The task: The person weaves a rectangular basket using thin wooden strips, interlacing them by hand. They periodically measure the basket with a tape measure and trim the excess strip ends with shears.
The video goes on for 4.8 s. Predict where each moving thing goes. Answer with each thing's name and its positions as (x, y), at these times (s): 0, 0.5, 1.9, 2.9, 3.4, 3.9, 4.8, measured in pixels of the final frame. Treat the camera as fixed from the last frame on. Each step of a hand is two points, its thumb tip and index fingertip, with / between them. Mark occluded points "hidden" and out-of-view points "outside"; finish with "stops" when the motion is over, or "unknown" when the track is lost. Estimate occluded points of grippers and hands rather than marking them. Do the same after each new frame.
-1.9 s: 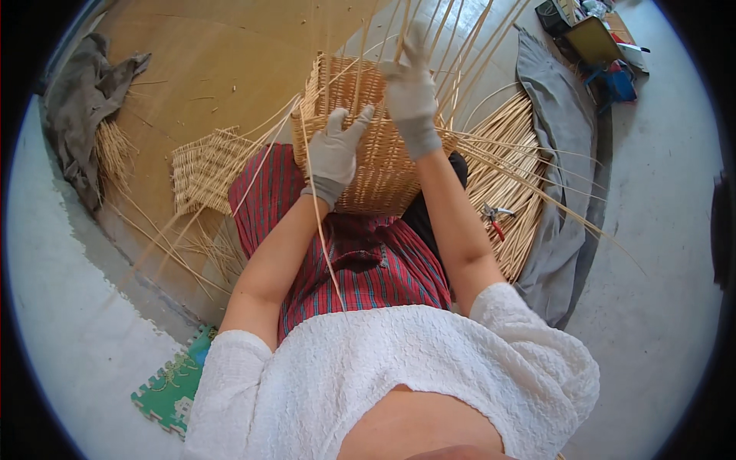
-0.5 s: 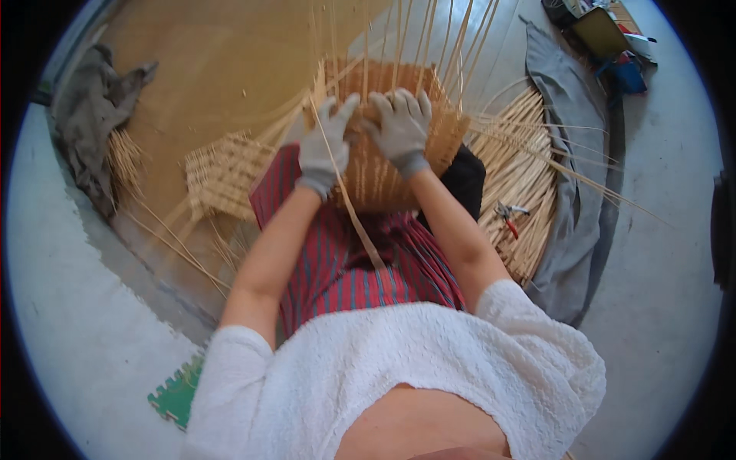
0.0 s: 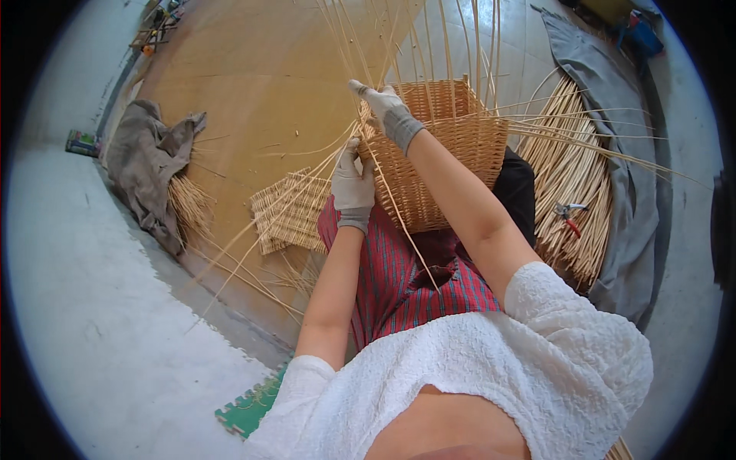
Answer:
rectangular woven basket: (435, 155) (433, 151) (428, 148) (421, 145) (431, 148) (428, 148) (423, 143)
left hand: (370, 162)/(355, 142) (368, 164)/(351, 147) (436, 154)/(445, 118) (360, 145)/(368, 136) (375, 139)/(372, 141) (406, 151)/(393, 131) (382, 144)/(372, 137)
right hand: (349, 85)/(382, 87) (354, 85)/(350, 81) (484, 102)/(484, 76) (348, 212)/(345, 196) (384, 101)/(376, 81) (449, 115)/(447, 100) (385, 155)/(377, 139)

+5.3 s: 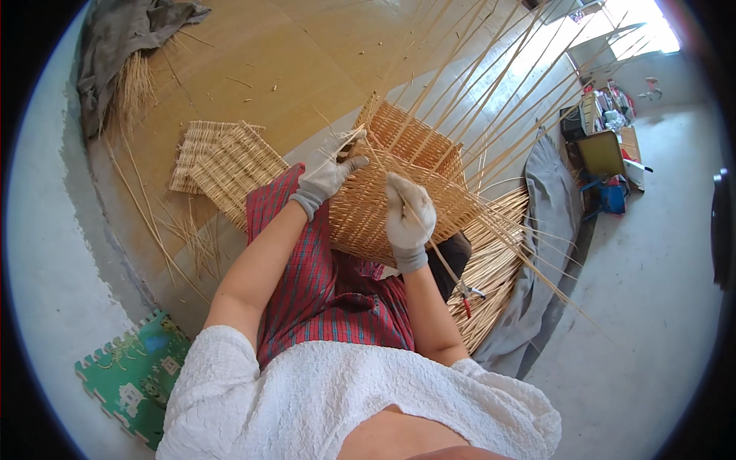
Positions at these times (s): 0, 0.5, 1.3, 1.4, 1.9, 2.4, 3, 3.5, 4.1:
rectangular woven basket: (399, 182) (402, 185) (411, 188) (407, 186) (406, 186) (398, 176) (383, 156) (377, 165) (449, 186)
blue tape measure: hidden hidden hidden hidden hidden hidden (355, 356) (355, 350) (461, 286)
left hand: (366, 159)/(362, 139) (396, 159)/(367, 149) (352, 150)/(351, 130) (354, 155)/(353, 134) (367, 144)/(361, 140) (363, 89)/(365, 84) (347, 89)/(375, 61) (343, 99)/(374, 64) (468, 316)/(477, 278)
right hand: (385, 184)/(388, 174) (439, 155)/(448, 145) (304, 189)/(303, 173) (337, 201)/(335, 188) (416, 126)/(420, 113) (491, 284)/(491, 278) (366, 349)/(368, 352) (354, 340)/(357, 351) (455, 295)/(461, 278)

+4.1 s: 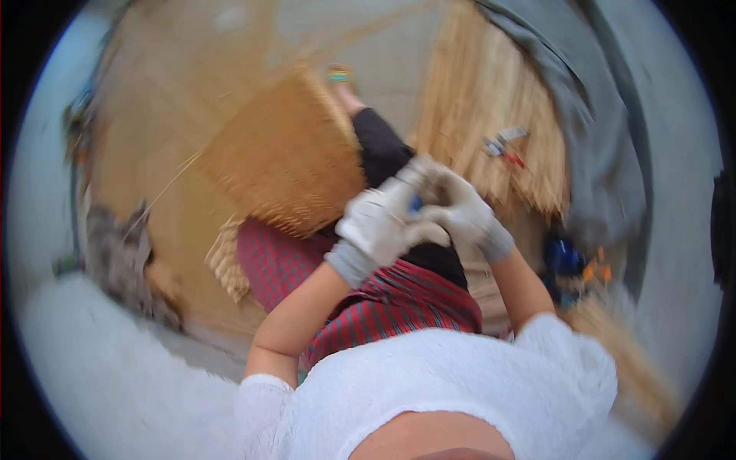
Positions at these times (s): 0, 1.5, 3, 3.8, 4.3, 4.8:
rectangular woven basket: (285, 152) (277, 161) (275, 154) (274, 153) (272, 159) (247, 233)
red-handled shears: (504, 146) (442, 237) (337, 111) (344, 104) (341, 109) (381, 237)
blue tape measure: (414, 205) (312, 167) (365, 205) (328, 230) (328, 234) hidden
left hand: (446, 234)/(429, 176) (307, 157)/(323, 161) (351, 188)/(359, 186) (307, 211)/(318, 210) (308, 213)/(316, 213) (263, 224)/(232, 205)
right hand: (418, 219)/(415, 189) (439, 248)/(421, 218) (339, 122)/(347, 117) (340, 121)/(350, 107) (340, 126)/(351, 109) (361, 257)/(371, 210)

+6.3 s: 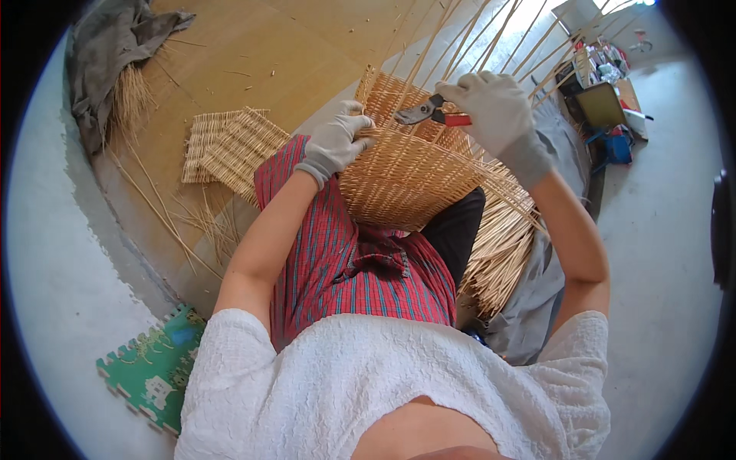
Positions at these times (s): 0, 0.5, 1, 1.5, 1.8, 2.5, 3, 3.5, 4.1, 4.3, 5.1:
red-handled shears: (432, 113) (416, 120) (438, 126) (459, 136) (488, 143) (513, 147) (495, 157) (493, 156) (513, 176) (511, 175) (474, 252)
left hand: (370, 140)/(370, 118) (448, 160)/(447, 153) (461, 162)/(464, 156) (474, 169)/(477, 161) (484, 184)/(486, 179) (491, 200)/(498, 191) (475, 207)/(484, 200) (495, 181)/(498, 175) (520, 202)/(520, 200) (519, 203)/(520, 200) (444, 170)/(460, 149)
right hand: (466, 114)/(447, 89) (437, 106)/(430, 98) (460, 114)/(451, 107) (480, 127)/(471, 117) (504, 131)/(495, 124) (529, 143)/(521, 126) (513, 142)/(500, 130) (509, 143)/(501, 132) (536, 168)/(527, 158) (533, 169)/(524, 158) (464, 255)/(465, 253)

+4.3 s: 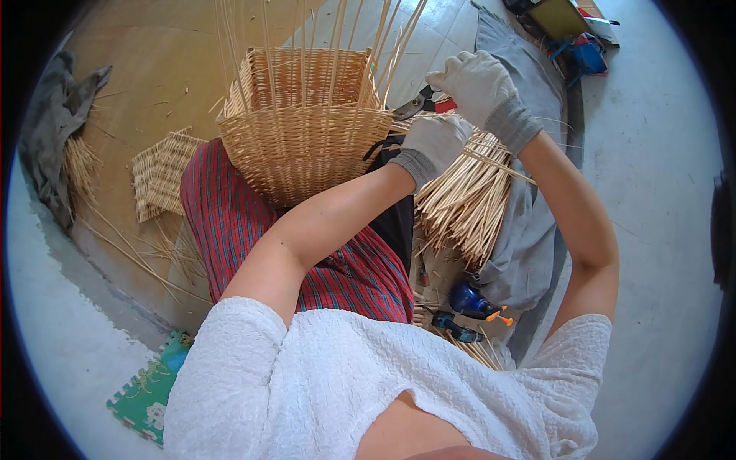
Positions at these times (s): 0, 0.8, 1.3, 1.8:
rectangular woven basket: (305, 127) (300, 120) (311, 102) (303, 100)
red-handled shears: (424, 105) (434, 201) (470, 192) (476, 171)
left hand: (454, 135)/(456, 131) (350, 125)/(363, 96) (363, 58)/(365, 39) (327, 52)/(323, 36)
right hand: (454, 88)/(439, 80) (422, 208)/(424, 205) (436, 167)/(450, 155) (357, 67)/(369, 30)

